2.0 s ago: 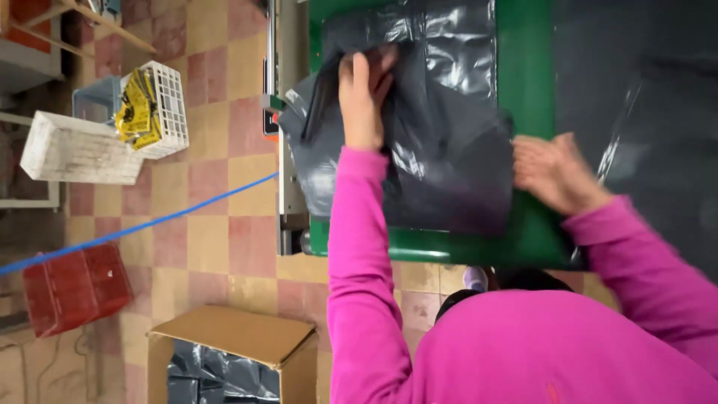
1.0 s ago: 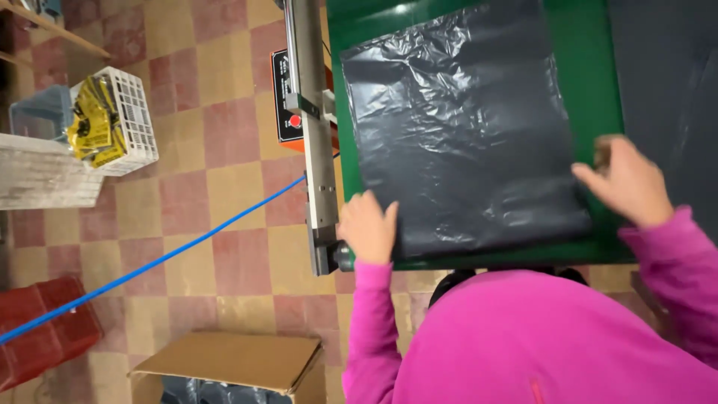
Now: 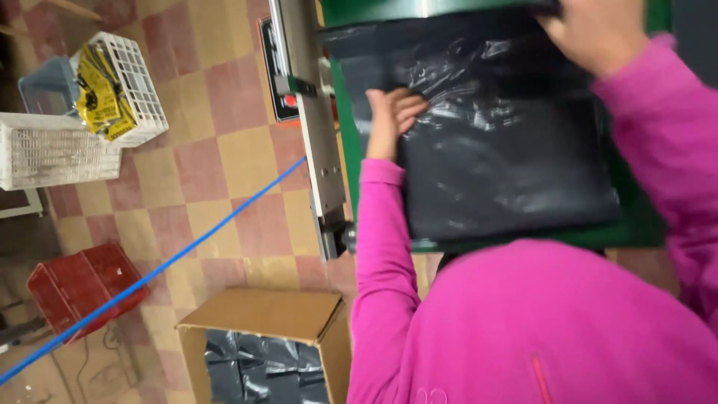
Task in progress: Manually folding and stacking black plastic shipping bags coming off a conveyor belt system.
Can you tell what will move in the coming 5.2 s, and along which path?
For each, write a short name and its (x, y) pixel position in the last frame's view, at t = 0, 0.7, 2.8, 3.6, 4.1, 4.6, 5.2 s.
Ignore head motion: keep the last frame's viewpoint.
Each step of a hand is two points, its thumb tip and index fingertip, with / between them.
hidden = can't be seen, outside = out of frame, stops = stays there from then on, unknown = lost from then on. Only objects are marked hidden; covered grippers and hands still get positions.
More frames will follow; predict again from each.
narrow glossy black plastic bag bundle: (488, 129) (480, 178) (494, 161) stops
wide black plastic bag bundle: (698, 34) (698, 34) outside outside outside outside outside
left hand: (377, 91)/(410, 91) (438, 141)/(418, 118) outside outside outside (587, 45)/(640, 42) (696, 201)/(706, 188)

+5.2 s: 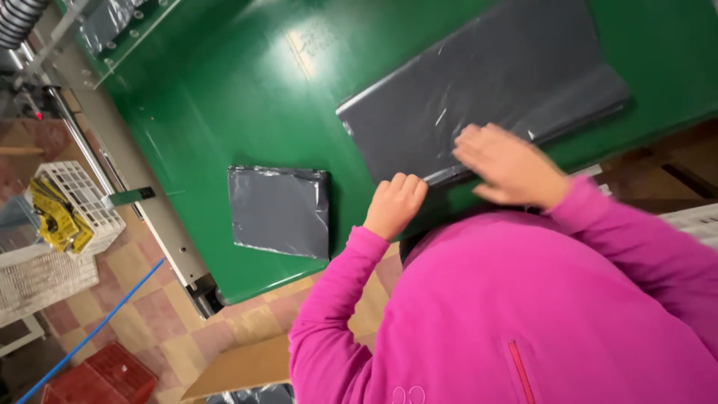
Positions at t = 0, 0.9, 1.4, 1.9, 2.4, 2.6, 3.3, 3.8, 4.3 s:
wide black plastic bag bundle: (485, 95) (542, 76) (414, 132) (280, 196) (294, 193) (295, 195) (570, 334) hidden hidden
left hand: (419, 195)/(418, 185) (473, 45)/(454, 41) (311, 191)/(293, 186) (225, 187)/(219, 187) (243, 172)/(230, 171) (255, 172)/(238, 168) (463, 399)/outside (560, 366)/(574, 355) (414, 287)/(410, 276)
right hand: (482, 184)/(463, 148) (575, 118)/(558, 112) (467, 127)/(472, 115) (310, 196)/(311, 178) (316, 196)/(337, 180) (316, 199)/(335, 172) (635, 399)/(665, 390) unknown

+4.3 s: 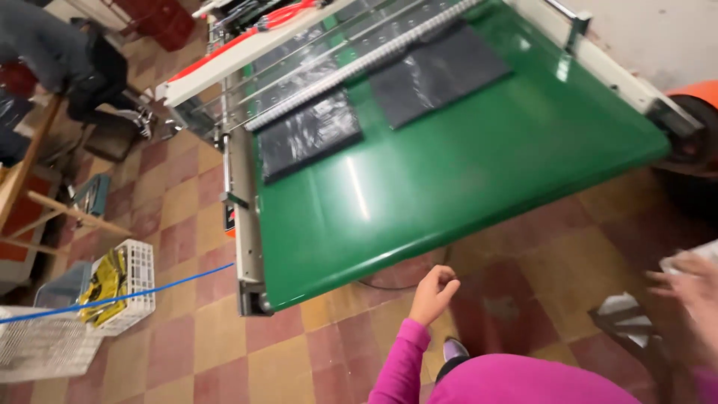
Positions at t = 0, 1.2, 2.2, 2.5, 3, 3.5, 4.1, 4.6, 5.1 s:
narrow glossy black plastic bag bundle: (309, 129) (344, 226) (346, 205) (348, 210) (361, 221) (352, 229) (347, 228) (352, 231) (373, 218)
wide black plastic bag bundle: (438, 73) (465, 146) (500, 205) stops
left hand: (456, 284)/(453, 276) (318, 256)/(319, 249) (284, 281)/(280, 285) (293, 225)/(275, 216) (326, 197)/(317, 187) (251, 216)/(284, 210) (277, 250)/(262, 237) (317, 296)/(317, 293) (331, 221)/(324, 226)
right hand: (648, 259)/(641, 247) (492, 130)/(478, 131) (405, 217)/(411, 220) (361, 159)/(364, 145) (352, 149)/(353, 138) (360, 189)/(355, 188) (391, 229)/(390, 231) (337, 290)/(321, 265) (399, 221)/(389, 230)

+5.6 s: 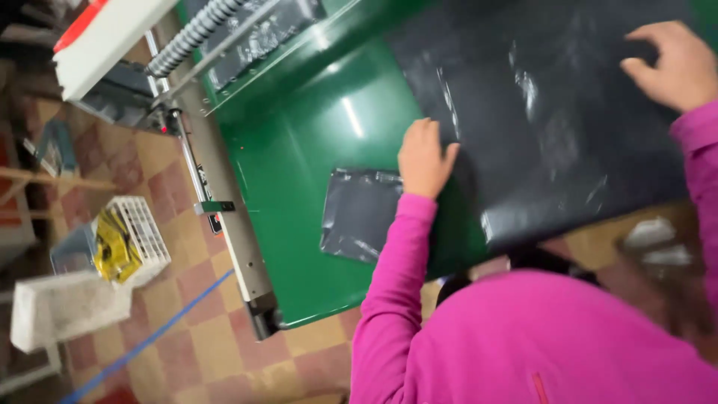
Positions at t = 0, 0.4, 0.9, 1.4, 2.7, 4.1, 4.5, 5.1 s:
wide black plastic bag bundle: (550, 118) (555, 106) (549, 91) (533, 100) (572, 113) (659, 124) (411, 171) (404, 187)
left hand: (452, 147)/(430, 124) (479, 117)/(452, 95) (430, 73)/(398, 76) (421, 67)/(400, 58) (529, 194)/(505, 154) (590, 131)/(576, 119) (342, 190)/(331, 193) (355, 184)/(334, 175)
right hand: (621, 65)/(630, 46) (619, 20)/outside outside outside (685, 117)/(678, 113) (697, 134)/(688, 122) (454, 170)/(458, 154) (426, 181)/(448, 173)

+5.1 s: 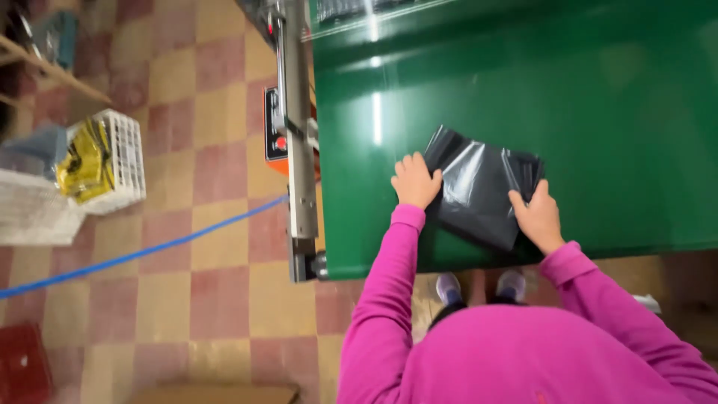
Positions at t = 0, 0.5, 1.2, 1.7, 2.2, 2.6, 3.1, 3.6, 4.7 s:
wide black plastic bag bundle: (485, 189) (627, 250) outside outside hidden hidden hidden hidden hidden
narrow glossy black plastic bag bundle: (365, 8) (365, 8) (365, 8) (365, 8) (365, 8) (365, 8) (418, 181) (407, 124) (416, 155)
wide black plastic bag bundle: (543, 14) (543, 14) (543, 14) (543, 14) (543, 14) (543, 14) (649, 125) (568, 202) (568, 202)
left hand: (439, 170)/(419, 155) (572, 244)/(609, 231) outside outside (487, 299)/(484, 295) (406, 278)/(412, 272) (408, 284)/(408, 268) (376, 144)/(348, 132) (347, 242)/(327, 236)
right hand: (516, 188)/(538, 187) (637, 260)/(674, 219) outside outside unknown

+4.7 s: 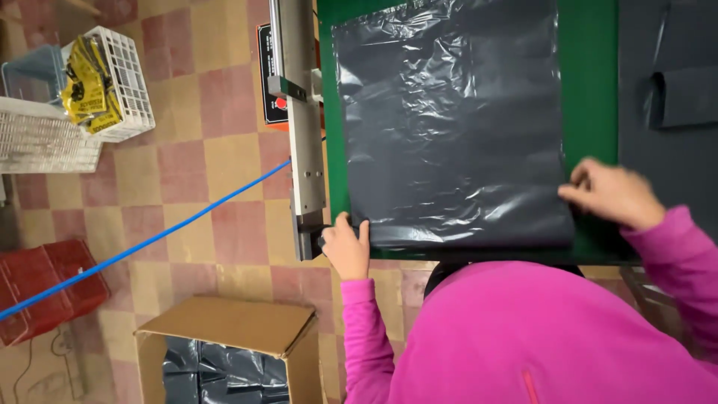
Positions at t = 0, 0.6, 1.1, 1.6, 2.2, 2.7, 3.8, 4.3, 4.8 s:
narrow glossy black plastic bag bundle: (451, 126) (457, 130) (445, 183) (462, 202) (436, 194) (470, 215) (480, 177) stops
wide black plastic bag bundle: (671, 112) (671, 112) (671, 112) (671, 112) (671, 112) (671, 112) outside outside (685, 104)
left hand: (366, 224)/(344, 216) (461, 122)/(450, 100) (311, 138)/(363, 135) (396, 149)/(367, 122) (383, 267)/(382, 221) (428, 192)/(431, 202) outside (699, 35)/outside outside
right hand: (561, 192)/(578, 186) (513, 35)/(530, 4) (531, 171)/(530, 174) (485, 234)/(479, 204) (491, 130)/(498, 123) (477, 274)/(458, 249) outside outside unknown

